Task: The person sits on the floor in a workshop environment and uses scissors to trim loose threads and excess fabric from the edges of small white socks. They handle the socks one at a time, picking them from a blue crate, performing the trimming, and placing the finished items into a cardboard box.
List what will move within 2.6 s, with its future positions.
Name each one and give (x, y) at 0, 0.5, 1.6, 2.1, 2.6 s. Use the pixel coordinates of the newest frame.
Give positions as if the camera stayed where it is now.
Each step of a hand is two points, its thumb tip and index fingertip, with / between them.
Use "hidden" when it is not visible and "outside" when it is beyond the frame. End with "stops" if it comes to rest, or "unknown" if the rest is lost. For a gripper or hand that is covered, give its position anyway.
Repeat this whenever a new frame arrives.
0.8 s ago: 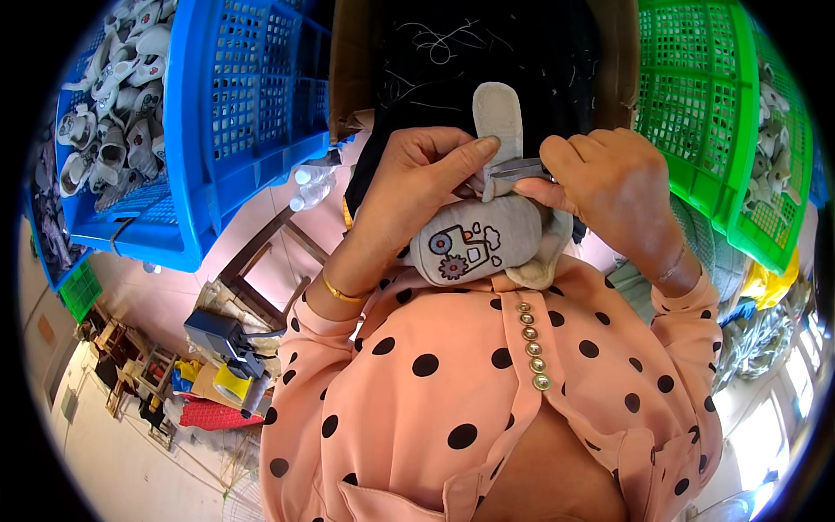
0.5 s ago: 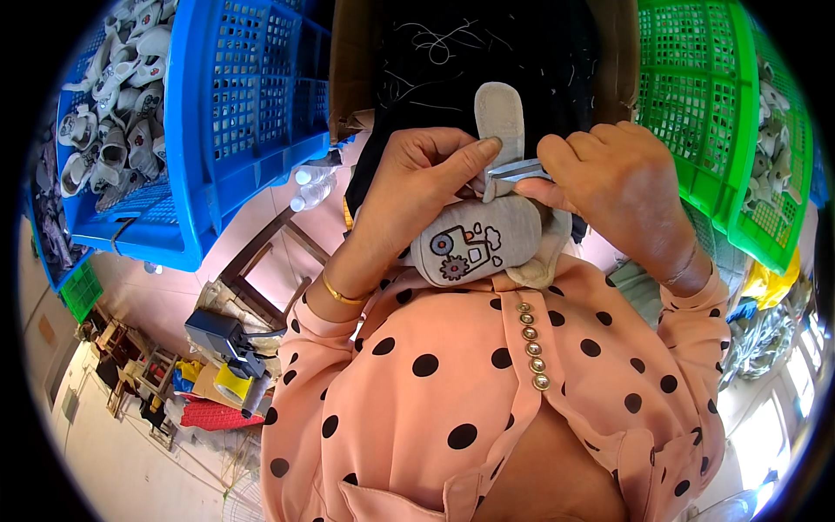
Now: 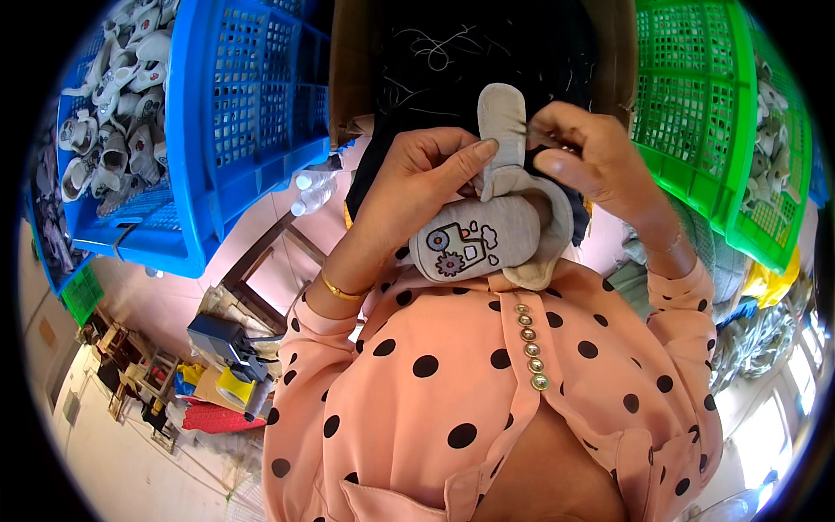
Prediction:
small white baby shoe with tractor design: (498, 219) (495, 204) (502, 138) (515, 121) (508, 189)
small metal thread scissors: (541, 136) (532, 115) (558, 156) (576, 106) (563, 141)
left hand: (493, 145)/(499, 166) (487, 156)/(483, 162) (513, 198)/(517, 165) (514, 197)/(510, 158) (518, 167)/(518, 139)
right hand: (528, 157)/(537, 147) (506, 133)/(507, 139) (538, 170)/(537, 168) (551, 112)/(561, 90) (561, 153)/(564, 157)

